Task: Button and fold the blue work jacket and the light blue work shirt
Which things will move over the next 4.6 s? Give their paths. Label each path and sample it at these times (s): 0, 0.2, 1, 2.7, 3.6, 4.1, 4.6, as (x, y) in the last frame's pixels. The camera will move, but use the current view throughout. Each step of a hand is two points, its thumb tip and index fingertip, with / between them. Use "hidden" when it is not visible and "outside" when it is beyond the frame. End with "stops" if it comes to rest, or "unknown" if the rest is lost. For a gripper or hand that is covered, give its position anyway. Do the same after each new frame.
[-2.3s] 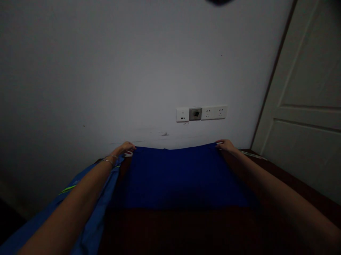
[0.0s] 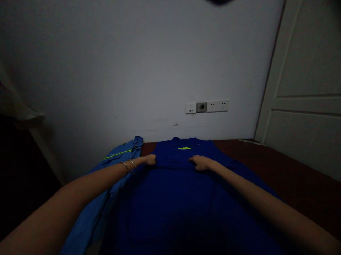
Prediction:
dark blue work jacket with reflective stripes: (178, 195) (181, 195) (186, 199) (197, 188) (185, 189) (187, 186) (187, 181)
left hand: (153, 163)/(154, 164) (153, 162)/(155, 162) (147, 191)/(158, 184) (230, 191)/(229, 180) unknown
right hand: (197, 167)/(188, 162) (203, 165)/(199, 160) (231, 191)/(224, 192) (274, 148)/(268, 136) (239, 151)/(232, 145) (222, 151)/(216, 147) (198, 149)/(194, 149)

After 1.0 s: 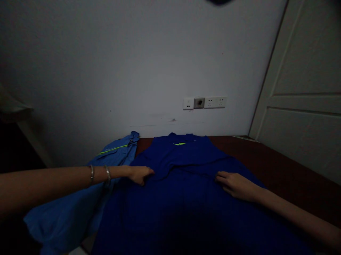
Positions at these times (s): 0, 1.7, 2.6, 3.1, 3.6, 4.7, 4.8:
dark blue work jacket with reflective stripes: (181, 193) (192, 183) (180, 184) (183, 180) (183, 176) (180, 172) (180, 172)
left hand: (143, 185)/(154, 178) (224, 185)/(223, 174) unknown
right hand: (225, 185)/(218, 186) (267, 145)/(262, 133) (234, 148)/(227, 141) (217, 147)/(212, 143) (195, 145)/(191, 145) (184, 148)/(182, 148) (184, 148)/(182, 148)

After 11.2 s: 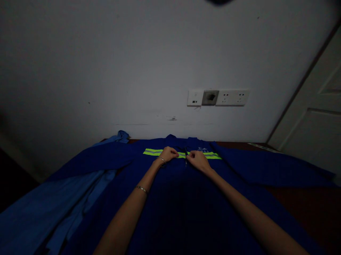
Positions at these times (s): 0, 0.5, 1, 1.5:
dark blue work jacket with reflective stripes: (179, 195) (180, 204) (181, 209) (181, 208)
left hand: (178, 155)/(179, 155) (179, 166)/(178, 171) (183, 179)/(181, 184) (183, 177)/(180, 183)
right hand: (188, 156)/(190, 160) (192, 173)/(189, 174) (188, 188)/(186, 186) (187, 185)/(185, 185)

